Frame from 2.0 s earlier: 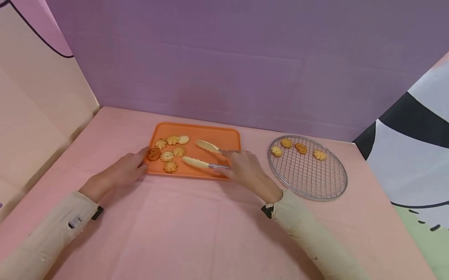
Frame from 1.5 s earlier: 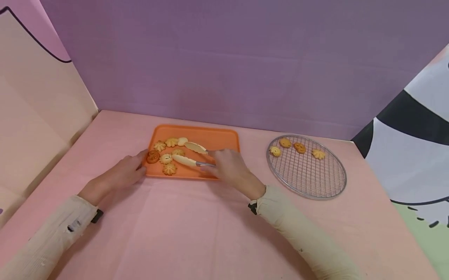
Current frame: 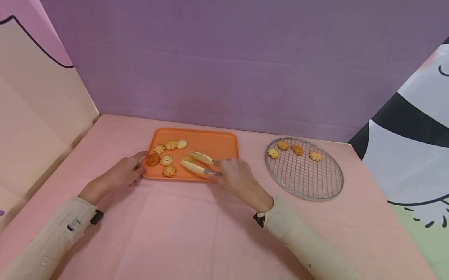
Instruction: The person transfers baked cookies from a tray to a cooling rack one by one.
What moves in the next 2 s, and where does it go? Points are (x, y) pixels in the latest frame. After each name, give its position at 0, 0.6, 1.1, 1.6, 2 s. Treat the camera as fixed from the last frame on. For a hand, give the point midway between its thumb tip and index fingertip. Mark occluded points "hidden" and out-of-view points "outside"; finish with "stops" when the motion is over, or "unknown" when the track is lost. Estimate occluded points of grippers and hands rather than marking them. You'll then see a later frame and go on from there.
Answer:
metal tongs with yellow tips: (209, 166) (221, 170) (236, 170) (252, 169) (267, 167)
golden flower-shaped cookie: (188, 159) (198, 161) (212, 156) (227, 155) (242, 151)
right hand: (219, 170) (231, 172) (247, 173) (262, 173) (276, 172)

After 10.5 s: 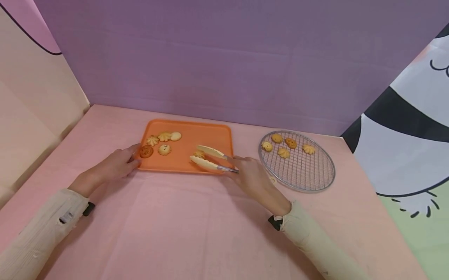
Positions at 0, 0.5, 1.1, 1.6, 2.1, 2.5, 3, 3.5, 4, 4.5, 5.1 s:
metal tongs with yellow tips: (221, 162) (234, 164) (253, 167) (273, 168) (292, 166) (303, 167) (314, 167) (318, 169) (319, 171) (313, 166) (292, 164)
golden-brown flower-shaped cookie: (199, 155) (210, 154) (229, 155) (249, 154) (268, 151) (281, 151) (295, 152) (300, 156) stops
right hand: (232, 165) (245, 168) (264, 172) (283, 172) (302, 172) (311, 172) (322, 172) (326, 173) (326, 174) (319, 170) (301, 170)

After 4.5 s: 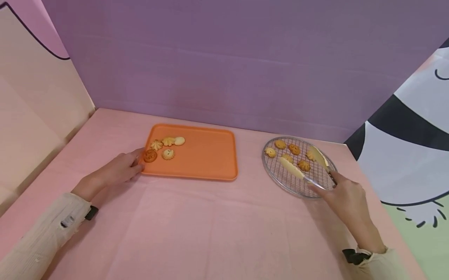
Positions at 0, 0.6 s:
metal tongs with yellow tips: (317, 173) (296, 170)
right hand: (323, 177) (305, 176)

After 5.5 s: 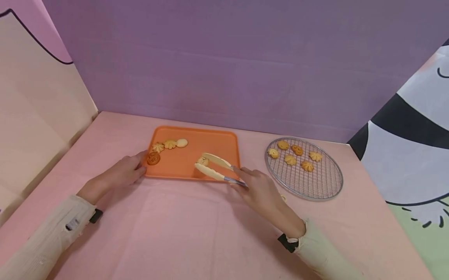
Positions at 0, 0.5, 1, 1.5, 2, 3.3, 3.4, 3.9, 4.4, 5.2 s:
metal tongs with yellow tips: (229, 173) (246, 177) (265, 179) (296, 175) (320, 183) (345, 187) (346, 186) (344, 184) (326, 178) (271, 171)
pale round chocolate-chip cookie: (203, 162) (220, 164) (239, 164) (271, 157) (297, 164) (326, 172) stops
right hand: (239, 175) (257, 180) (275, 183) (305, 180) (328, 187) (353, 191) (353, 191) (351, 187) (334, 183) (283, 173)

